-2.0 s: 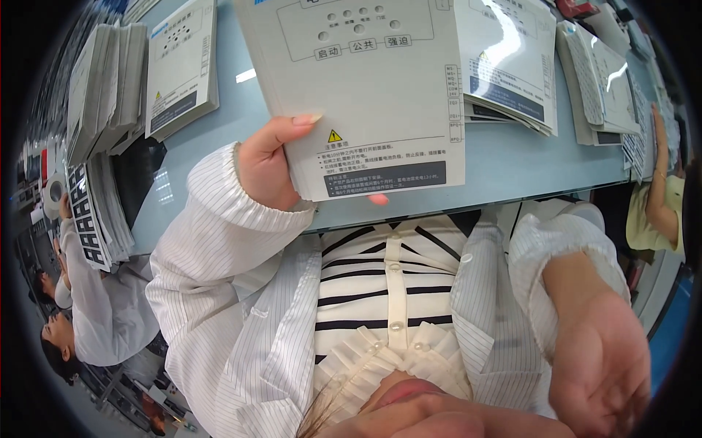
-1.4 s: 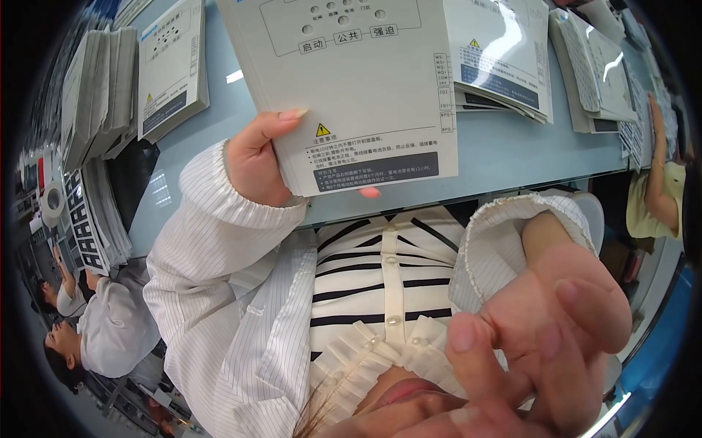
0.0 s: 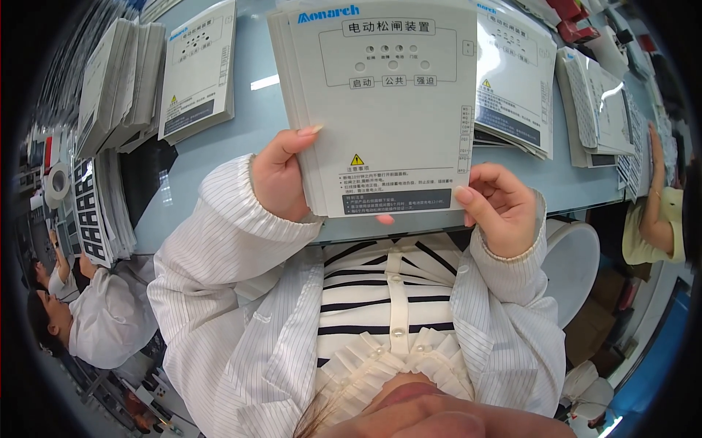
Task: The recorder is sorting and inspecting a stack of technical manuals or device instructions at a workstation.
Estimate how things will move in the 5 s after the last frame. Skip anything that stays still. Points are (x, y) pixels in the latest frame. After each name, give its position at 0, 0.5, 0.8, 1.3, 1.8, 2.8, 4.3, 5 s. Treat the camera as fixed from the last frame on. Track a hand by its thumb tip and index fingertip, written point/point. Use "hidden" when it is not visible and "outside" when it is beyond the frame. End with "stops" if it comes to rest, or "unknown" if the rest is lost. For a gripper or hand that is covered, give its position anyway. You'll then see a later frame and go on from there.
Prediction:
white printed Monarch panel: (389, 109) (396, 106) (533, 68) (510, 80) (510, 80) hidden hidden hidden
white printed Monarch panel: hidden hidden (382, 110) (385, 111) (392, 114) (512, 68) hidden hidden
white printed Monarch panel: hidden hidden hidden hidden hidden (378, 108) (522, 66) (511, 79)
left hand: (311, 128)/(359, 109) (313, 128)/(370, 112) (320, 129)/(374, 110) (324, 131)/(370, 116) (324, 129)/(374, 119) (313, 128)/(373, 107) unknown
right hand: (459, 192)/(460, 179) (476, 182)/(477, 167) (558, 137)/(561, 127) (469, 182)/(480, 166) (454, 197)/(460, 188) (547, 131)/(554, 120) (549, 129)/(554, 120) (459, 185)/(458, 178)

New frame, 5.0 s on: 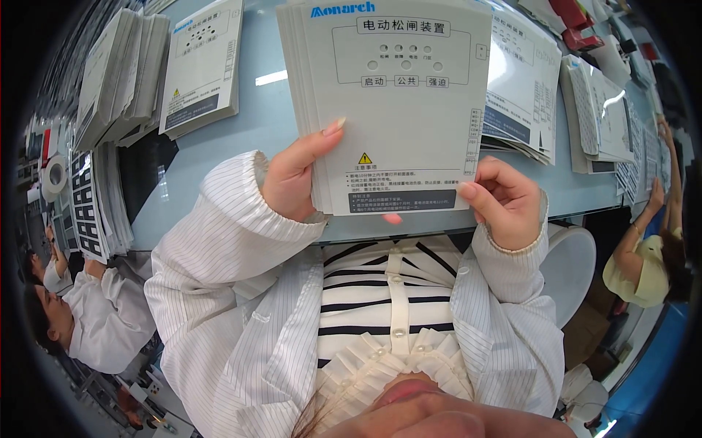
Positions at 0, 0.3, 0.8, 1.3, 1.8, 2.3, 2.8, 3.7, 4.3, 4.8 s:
stack of white printed panels: (382, 109) (384, 111) (382, 106) (381, 107) (381, 109) (381, 106) (380, 108) (383, 109) (317, 56) (195, 54)
white printed Monarch panel: (399, 111) (402, 112) (537, 74) (518, 82) (518, 82) hidden hidden hidden hidden hidden
white printed Monarch panel: hidden hidden (391, 106) (391, 106) (401, 108) (539, 78) (517, 78) (517, 78) hidden hidden
white printed Monarch panel: hidden hidden hidden hidden hidden (386, 104) (390, 108) (401, 110) (504, 79) (497, 79)
left hand: (340, 119)/(387, 119) (332, 112)/(386, 112) (324, 105)/(385, 99) (326, 106)/(382, 99) (317, 99)/(390, 100) (311, 99)/(382, 92) (317, 103)/(379, 94) (308, 99)/(382, 94) (229, 68)/(269, 59) (173, 70)/(148, 63)
right hand: (463, 188)/(462, 181) (465, 187)/(462, 182) (553, 139)/(556, 130) (498, 164)/(504, 149) (461, 182)/(457, 180) (555, 142)/(556, 132) (505, 152)/(521, 139) (465, 179)/(464, 177) (543, 133)/(552, 126) (535, 145)/(555, 128)

